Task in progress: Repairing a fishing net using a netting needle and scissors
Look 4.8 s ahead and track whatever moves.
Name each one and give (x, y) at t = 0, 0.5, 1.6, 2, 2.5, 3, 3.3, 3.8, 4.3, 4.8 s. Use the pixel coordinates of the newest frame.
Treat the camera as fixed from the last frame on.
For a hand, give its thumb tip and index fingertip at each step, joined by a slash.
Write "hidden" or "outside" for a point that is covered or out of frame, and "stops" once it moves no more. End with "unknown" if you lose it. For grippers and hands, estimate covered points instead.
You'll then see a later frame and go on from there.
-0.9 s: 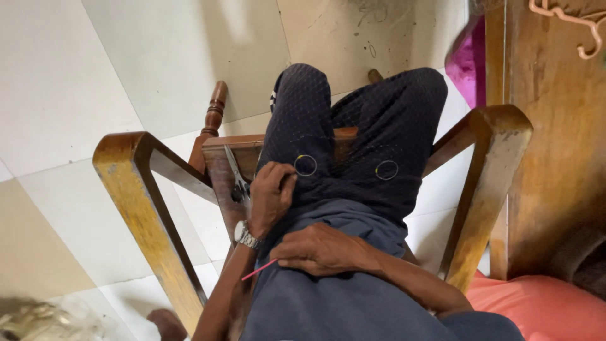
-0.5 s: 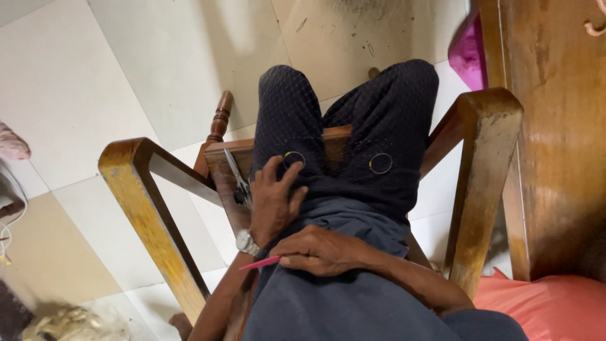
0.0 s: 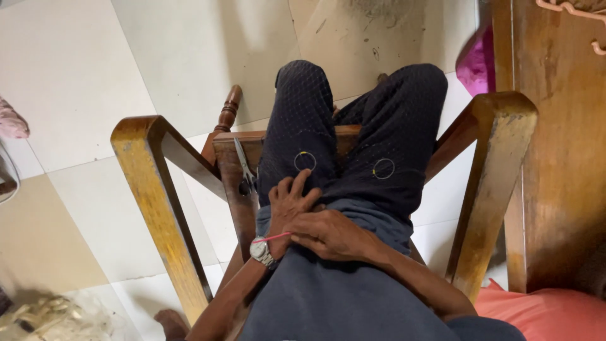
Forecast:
pink netting needle: (278, 236) (280, 243) (326, 196) (326, 198) (326, 201) (328, 199) (327, 200) (329, 194) stops
translucent fishing net: (341, 156) (340, 157) (350, 155) stops
left hand: (320, 208)/(317, 195) (319, 205)/(316, 193) (323, 202)/(322, 194) (312, 188)/(318, 179) (335, 161)/(336, 150) (338, 156)/(342, 156) (332, 158)/(336, 160) (330, 156)/(333, 159) stops
right hand: (292, 237)/(279, 232) (290, 243)/(272, 237) (334, 198)/(339, 194) (335, 202)/(339, 200) (336, 204)/(340, 204) (336, 202)/(339, 200) (337, 202)/(338, 200) (338, 198)/(341, 196) stops

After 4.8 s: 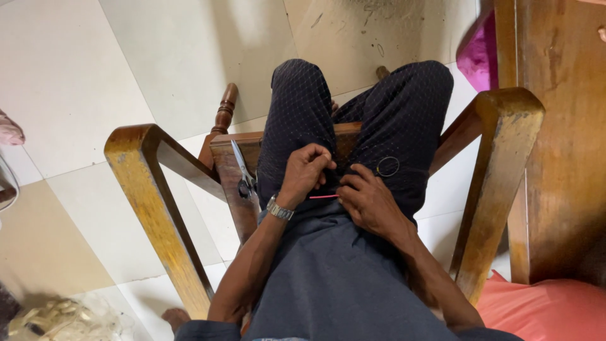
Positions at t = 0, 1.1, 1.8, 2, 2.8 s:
pink netting needle: (329, 196) (322, 226) (382, 182) (362, 149) (308, 135)
translucent fishing net: (348, 154) (337, 125) (318, 112) (313, 111) (309, 111)
left hand: (328, 157)/(330, 159) (322, 182)/(328, 174) (305, 181)/(306, 178) (308, 176)/(307, 173) (259, 182)/(261, 184)
right hand: (339, 199)/(338, 194) (321, 233)/(311, 225) (365, 197)/(353, 188) (353, 162)/(345, 158) (297, 150)/(298, 150)

